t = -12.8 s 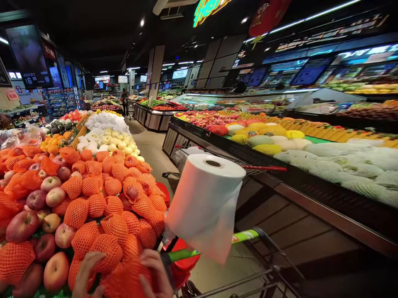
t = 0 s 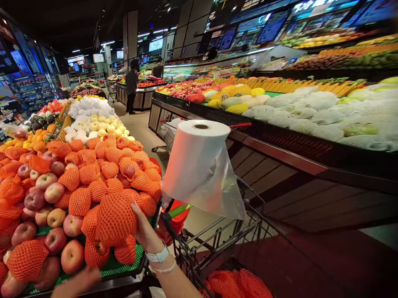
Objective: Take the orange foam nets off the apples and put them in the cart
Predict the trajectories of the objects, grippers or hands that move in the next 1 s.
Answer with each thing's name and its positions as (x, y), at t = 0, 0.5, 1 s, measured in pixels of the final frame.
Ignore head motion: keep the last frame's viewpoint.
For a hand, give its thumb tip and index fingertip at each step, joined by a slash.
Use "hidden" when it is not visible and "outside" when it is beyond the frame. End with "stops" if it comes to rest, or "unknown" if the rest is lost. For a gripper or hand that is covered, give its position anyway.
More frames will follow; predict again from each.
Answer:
apple in orange foam net: (116, 219) (114, 249) (110, 242)
right hand: (128, 204)/(119, 195) (129, 234)/(113, 220) (115, 237)/(115, 210)

